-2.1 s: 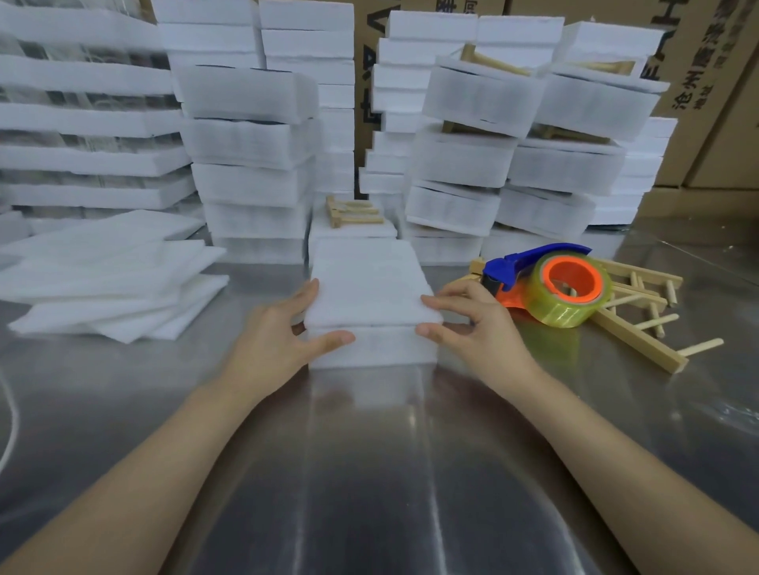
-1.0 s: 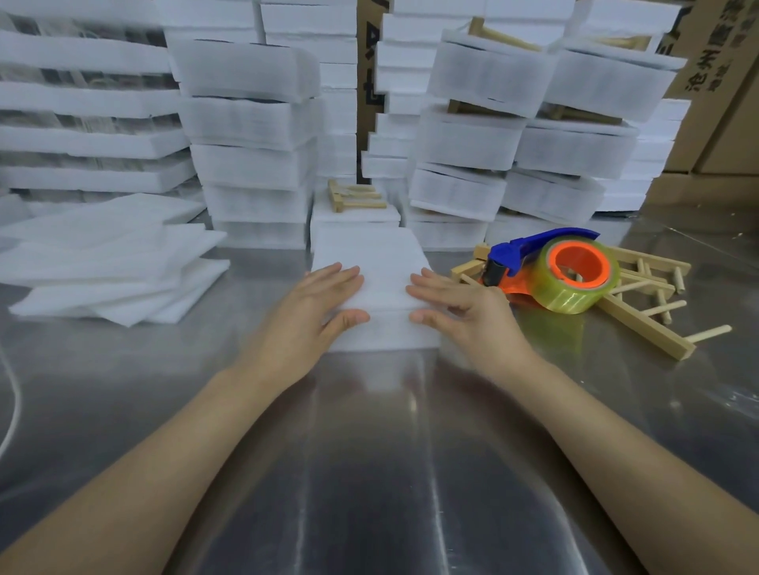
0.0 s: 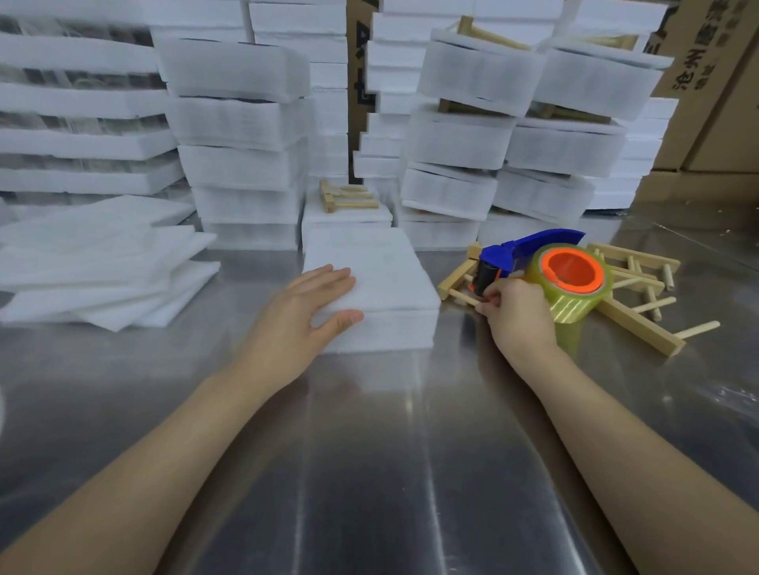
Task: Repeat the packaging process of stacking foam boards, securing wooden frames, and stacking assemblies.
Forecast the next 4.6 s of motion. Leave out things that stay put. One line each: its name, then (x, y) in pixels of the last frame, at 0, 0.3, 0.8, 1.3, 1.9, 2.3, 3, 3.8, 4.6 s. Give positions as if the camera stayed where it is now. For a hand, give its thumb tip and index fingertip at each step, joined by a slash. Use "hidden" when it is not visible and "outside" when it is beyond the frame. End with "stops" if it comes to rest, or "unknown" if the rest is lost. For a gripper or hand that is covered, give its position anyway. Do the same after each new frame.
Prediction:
white foam block with foam cover: (370, 290) (370, 290) (370, 290) (370, 290) (370, 290) (370, 290) (390, 315) (388, 318) (387, 357)
wooden frame with three pegs: (463, 282) (467, 273) (413, 238) (367, 258) (358, 258) (358, 258) (376, 278) (376, 281) (329, 247)
left hand: (360, 312)/(354, 271) (359, 312)/(354, 272) (360, 310)/(355, 273) (333, 281)/(312, 249) (338, 281)/(317, 247) (269, 247)/(296, 243) (266, 256)/(299, 263) (336, 290)/(338, 258) (326, 286)/(324, 262)
right hand: (483, 301)/(485, 294) (495, 296)/(491, 287) (445, 270)/(438, 264) (412, 281)/(387, 271) (398, 279)/(387, 267) (433, 266)/(423, 246) (528, 241)/(505, 223) (448, 285)/(431, 275) (612, 248)/(604, 222)

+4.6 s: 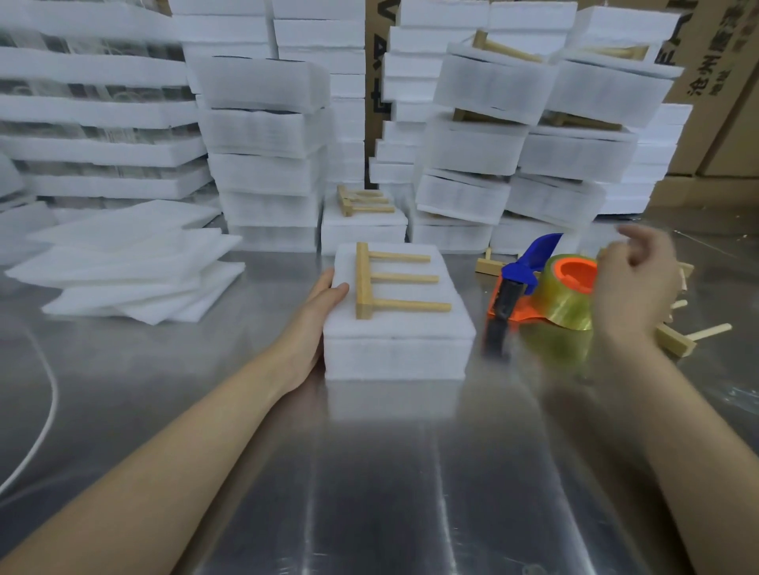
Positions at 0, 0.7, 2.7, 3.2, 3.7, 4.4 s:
blue and orange tape dispenser: (550, 287) (572, 276) hidden (461, 248) (486, 244) (497, 221)
left hand: (348, 285)/(344, 262) (318, 263)/(333, 259) (412, 279)/(431, 280) (415, 273)/(425, 256) (433, 262)/(429, 256) (359, 221)/(365, 223)
right hand: (622, 251)/(614, 226) (612, 259)/(606, 262) unknown

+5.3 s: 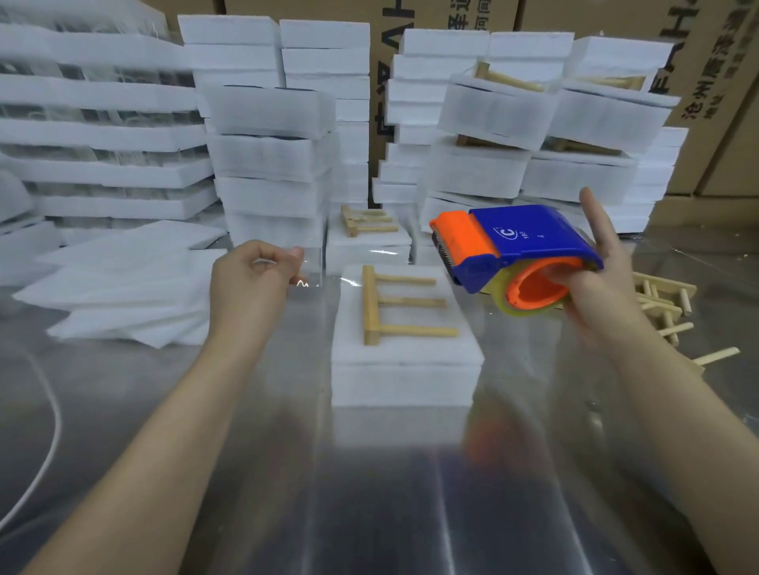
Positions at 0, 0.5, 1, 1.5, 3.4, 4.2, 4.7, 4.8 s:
blue and orange tape dispenser: (517, 255) (483, 267) (480, 279) (476, 288) (491, 291) (572, 310) (580, 307) (578, 306)
left hand: (297, 244)/(294, 262) (291, 263)/(285, 276) (294, 273)/(290, 287) (306, 301)/(305, 317) (423, 270)/(442, 296) (403, 275)/(408, 251) (462, 276)/(459, 281) (472, 275)/(466, 282)
right hand: (537, 264)/(581, 193) (515, 280)/(534, 209) (520, 288)/(506, 237) (516, 296)/(504, 249) (517, 305)/(516, 249) (593, 316)/(591, 274) stops

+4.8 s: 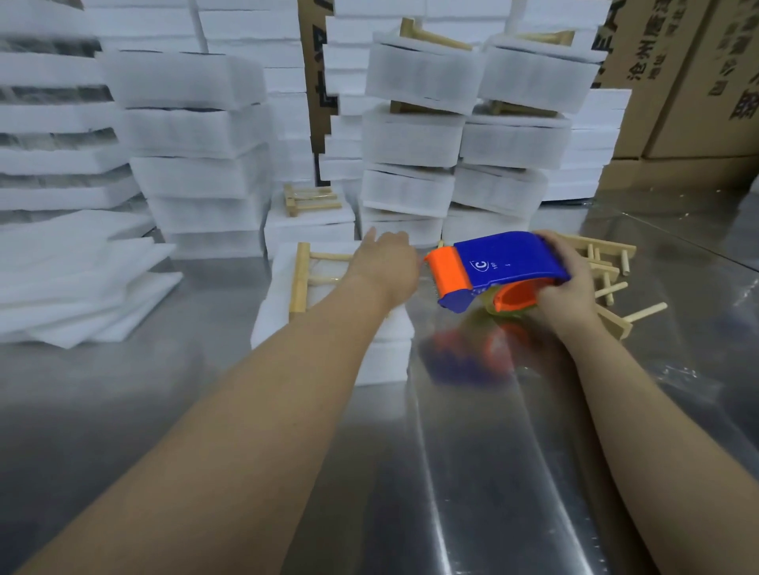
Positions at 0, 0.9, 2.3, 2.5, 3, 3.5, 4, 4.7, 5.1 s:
blue and orange tape dispenser: (497, 272) (492, 261) (548, 254) (519, 270) (491, 277) stops
left hand: (408, 248)/(406, 256) (405, 263)/(404, 276) (409, 265)/(411, 271) (410, 268)/(412, 275) (410, 268)/(414, 276) (399, 248)/(416, 253) (401, 270)/(402, 215) (387, 241)/(408, 221) (239, 269)/(241, 250)
right hand: (531, 287)/(531, 240) (532, 270)/(528, 218) (579, 255)/(587, 249) (538, 261)/(547, 272) (511, 251)/(501, 232) (412, 276)/(425, 256) (407, 292)/(414, 281) (404, 305)/(401, 312) (413, 288)/(397, 292)

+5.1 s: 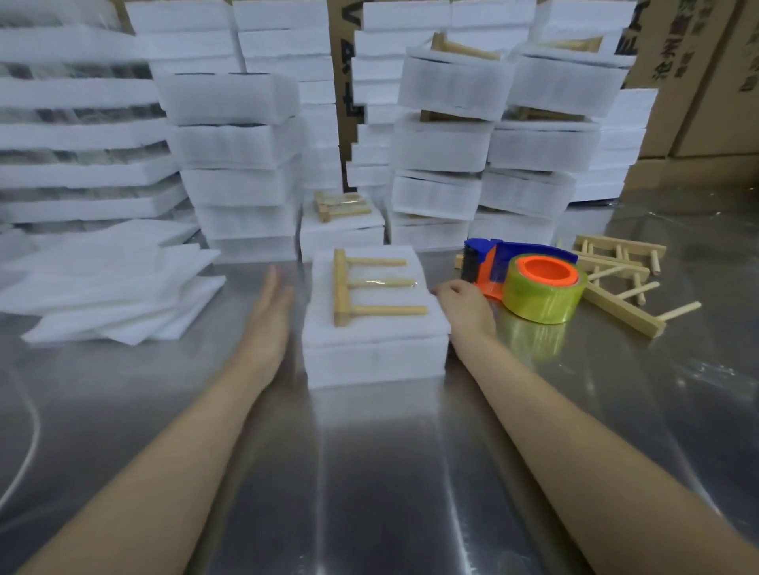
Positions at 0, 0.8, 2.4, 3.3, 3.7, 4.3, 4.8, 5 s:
white foam block with foam cover: (375, 318) (368, 287) (355, 282) (331, 272) (328, 260) (324, 243) (321, 229) (327, 221)
wooden frame with three pegs: (365, 285) (355, 276) (338, 253) (355, 239) (343, 227) (327, 210) (338, 194) (341, 187)
left hand: (286, 272)/(285, 254) (316, 266)/(309, 264) (291, 284)/(323, 293) (244, 250)/(307, 252) unknown
right hand: (445, 289)/(429, 293) (418, 258)/(401, 253) (426, 260)/(389, 261) (406, 246)/(378, 254) unknown

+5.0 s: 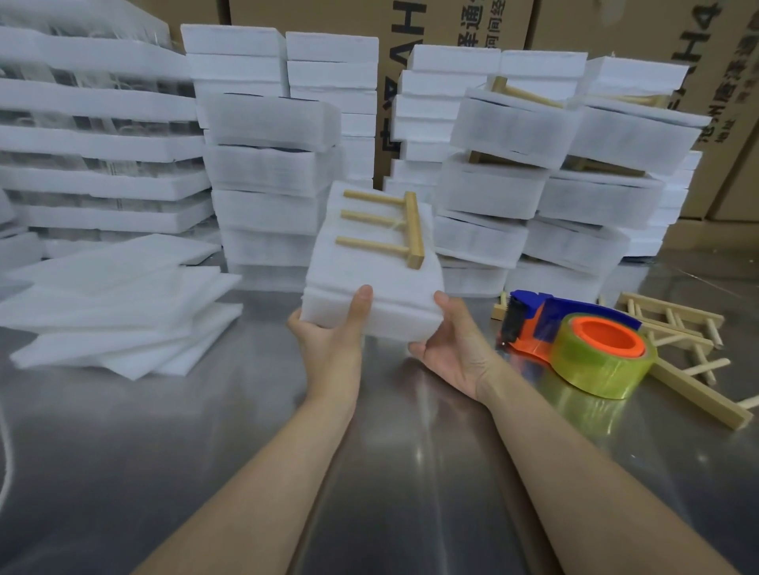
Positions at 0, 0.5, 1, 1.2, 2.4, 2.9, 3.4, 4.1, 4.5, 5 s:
white foam block with foam cover: (375, 262) (382, 250) (389, 237) (389, 239) (384, 228) stops
wooden frame with three pegs: (391, 225) (392, 216) (389, 206) (388, 206) (389, 197) stops
white foam tray with six dark cups: (272, 121) (272, 121) (272, 121) (272, 121) (272, 121) (291, 126) (407, 163) (411, 367) stops
thin white foam sheet: (116, 301) (116, 301) (116, 301) (116, 301) (116, 301) (116, 301) (116, 301) (116, 301) (115, 299) (178, 299)
left hand: (372, 285)/(320, 298) (372, 274)/(346, 278) (380, 250)/(383, 269) (380, 252)/(360, 255) (316, 249)/(316, 219) (261, 119)/(284, 90) (383, 217)/(402, 167) (180, 316)/(143, 288) (208, 345)/(148, 313) (235, 322)/(206, 324)
right hand: (422, 291)/(395, 285) (438, 261)/(417, 255) (411, 256)/(431, 267) (403, 258)/(426, 244) (385, 324)/(391, 324) (380, 393)/(389, 394) (449, 332)/(441, 333) (459, 352)/(445, 334) (460, 350)/(444, 335) (463, 345)/(443, 330)

